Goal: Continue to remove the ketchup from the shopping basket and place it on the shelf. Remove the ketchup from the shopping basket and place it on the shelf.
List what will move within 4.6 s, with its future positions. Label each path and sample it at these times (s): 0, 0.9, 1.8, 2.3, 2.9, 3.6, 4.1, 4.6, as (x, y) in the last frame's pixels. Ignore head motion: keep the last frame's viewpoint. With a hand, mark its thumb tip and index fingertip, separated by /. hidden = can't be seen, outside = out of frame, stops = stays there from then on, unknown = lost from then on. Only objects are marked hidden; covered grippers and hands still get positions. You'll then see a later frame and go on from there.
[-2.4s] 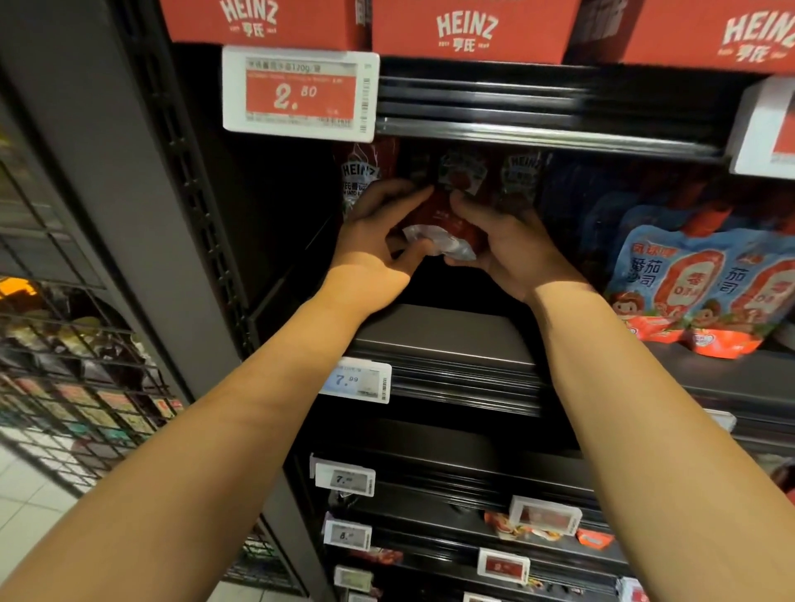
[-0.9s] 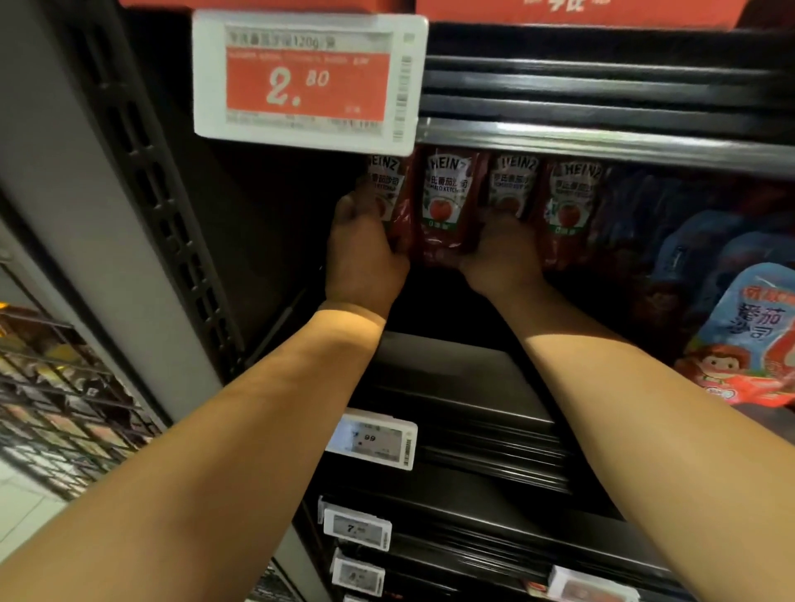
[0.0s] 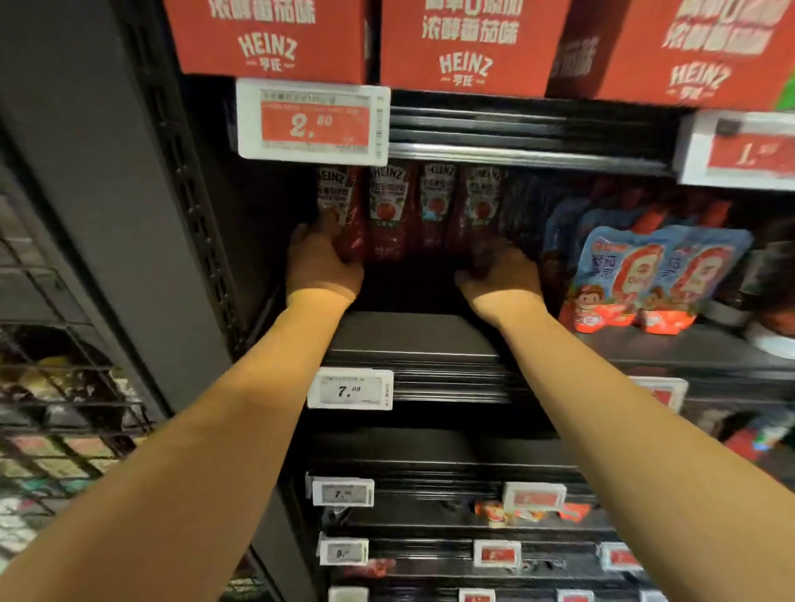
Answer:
red Heinz ketchup pouch: hidden hidden outside outside outside outside outside (532, 346)
red Heinz ketchup pouch: hidden hidden outside outside outside outside (733, 557) (651, 373)
left hand: (356, 257)/(341, 226) outside outside outside outside outside outside/(667, 565) (514, 330)/(505, 308)
right hand: (458, 270)/(468, 261) outside/(673, 600) outside outside outside outside outside/(721, 565) (678, 392)/(640, 372)

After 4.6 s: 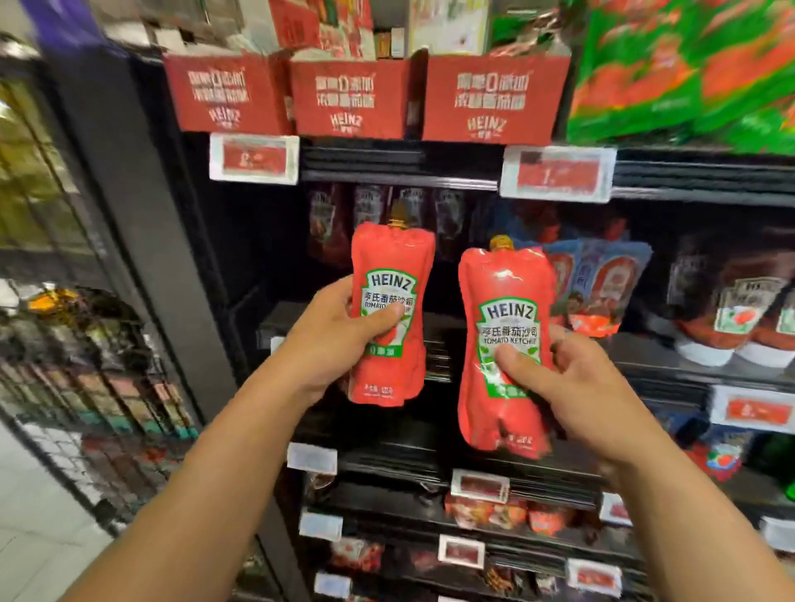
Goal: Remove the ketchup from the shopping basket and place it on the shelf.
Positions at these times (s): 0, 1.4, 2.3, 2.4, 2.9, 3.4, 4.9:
red Heinz ketchup pouch: (389, 310) (390, 232) (381, 214) (381, 214) (395, 232) (403, 230) (403, 230)
red Heinz ketchup pouch: (507, 348) (431, 239) (431, 243) (434, 238) (432, 239) (443, 232) (440, 233)
left hand: (403, 308)/(404, 293) (386, 257)/(377, 220) (387, 244)/(392, 233) (375, 241)/(376, 233) (377, 256)/(376, 215) (374, 244)/(377, 239) (345, 275)/(341, 265)
right hand: (503, 355)/(492, 344) (425, 241)/(439, 232) (441, 220)/(443, 227) (439, 220)/(446, 221) (438, 241)/(454, 227) (455, 248)/(469, 233) (426, 294)/(449, 285)

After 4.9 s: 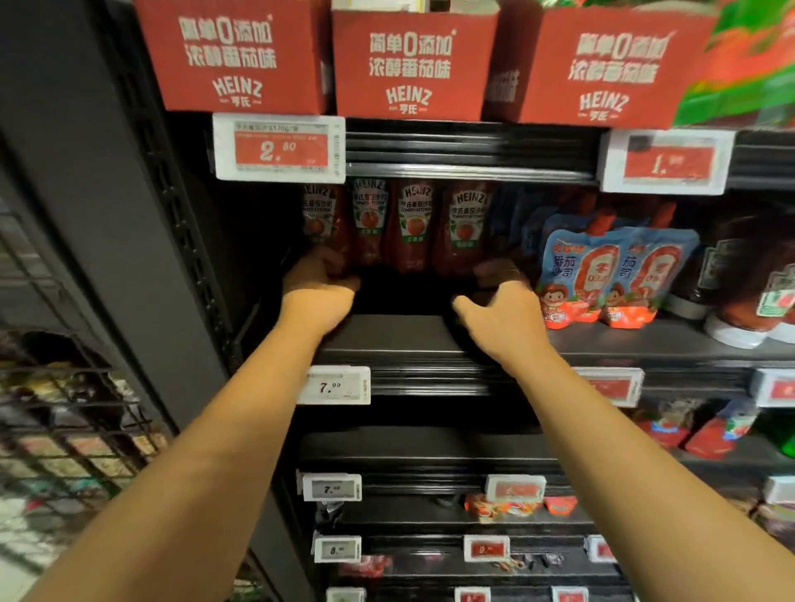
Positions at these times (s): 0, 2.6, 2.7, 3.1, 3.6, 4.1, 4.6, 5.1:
red Heinz ketchup pouch: hidden hidden outside outside outside (500, 544) (348, 358) (321, 247)
red Heinz ketchup pouch: hidden outside outside outside outside outside (480, 443) (448, 297)
right hand: (456, 296)/(477, 283) outside outside outside outside (638, 567)/(587, 531) (469, 416)/(455, 391) (436, 291)/(438, 290)

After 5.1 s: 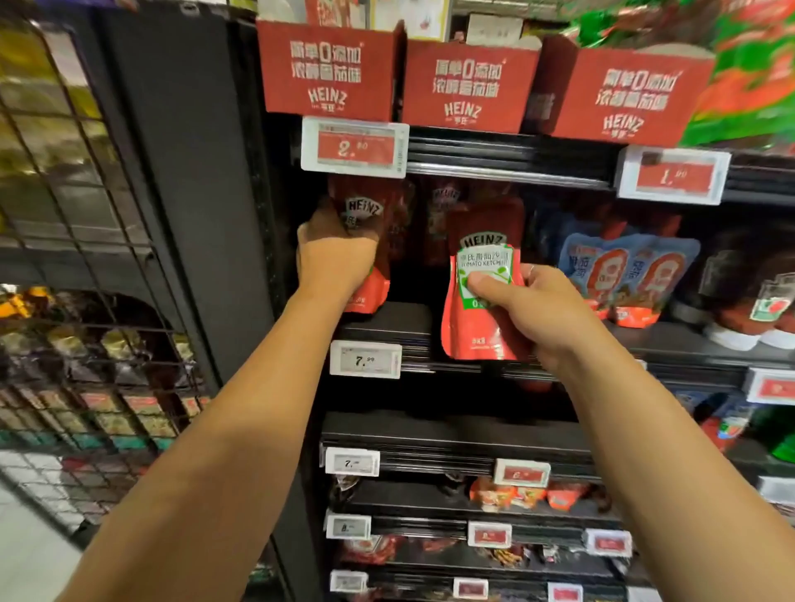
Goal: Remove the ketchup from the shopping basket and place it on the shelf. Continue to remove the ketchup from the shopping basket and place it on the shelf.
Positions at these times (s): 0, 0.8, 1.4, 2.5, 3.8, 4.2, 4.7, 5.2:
red Heinz ketchup pouch: (363, 238) (362, 233) (359, 222) (358, 223) hidden hidden hidden hidden
red Heinz ketchup pouch: (484, 279) (431, 235) (419, 227) (398, 218) stops
left hand: (373, 216)/(349, 206) (395, 253)/(335, 211) (376, 261)/(336, 215) (370, 258)/(348, 231) outside outside unknown
right hand: (467, 279)/(468, 279) (419, 243)/(432, 230) (403, 256)/(432, 255) (418, 266)/(436, 261) outside outside unknown

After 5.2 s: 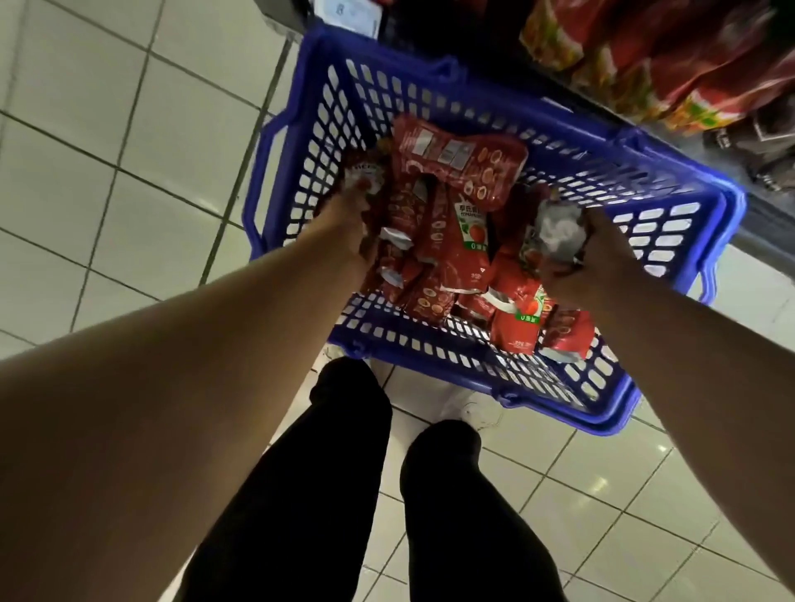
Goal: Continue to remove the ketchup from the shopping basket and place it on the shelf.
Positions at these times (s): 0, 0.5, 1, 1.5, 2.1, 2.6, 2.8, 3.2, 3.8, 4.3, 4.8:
red Heinz ketchup pouch: (553, 230) (786, 333) hidden hidden hidden hidden hidden hidden hidden hidden hidden
right hand: (561, 208)/(559, 218) outside/(670, 382) unknown

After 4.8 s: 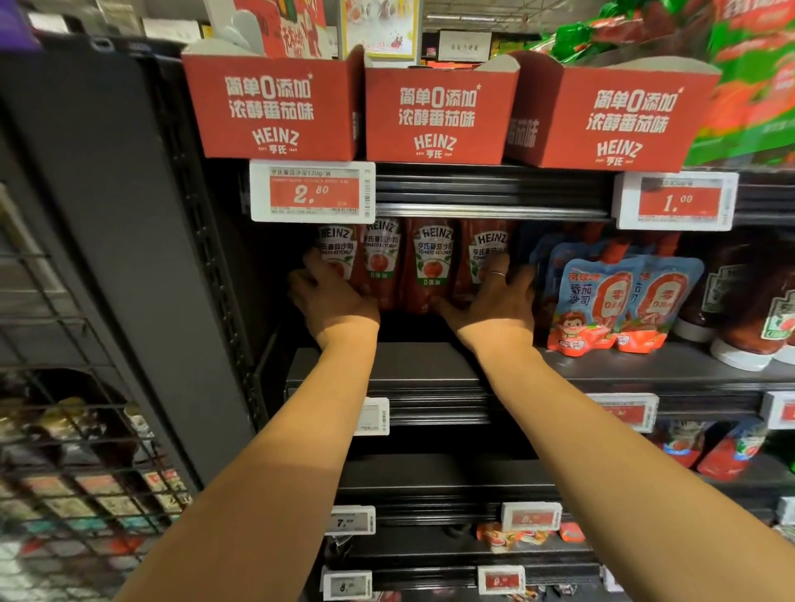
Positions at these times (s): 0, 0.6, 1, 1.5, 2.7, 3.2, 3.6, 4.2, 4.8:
red Heinz ketchup pouch: hidden hidden hidden hidden outside outside outside outside (468, 452)
red Heinz ketchup pouch: hidden hidden hidden hidden outside outside outside outside (629, 514)
left hand: (363, 290)/(311, 254) (364, 303)/(317, 276) (377, 330)/(375, 329) (425, 551)/(428, 529) outside outside outside outside (522, 482)/(486, 432)
right hand: (433, 302)/(496, 258) (473, 318)/(504, 278) (501, 351)/(504, 341) (638, 575)/(650, 565) outside outside outside outside (644, 489)/(609, 483)

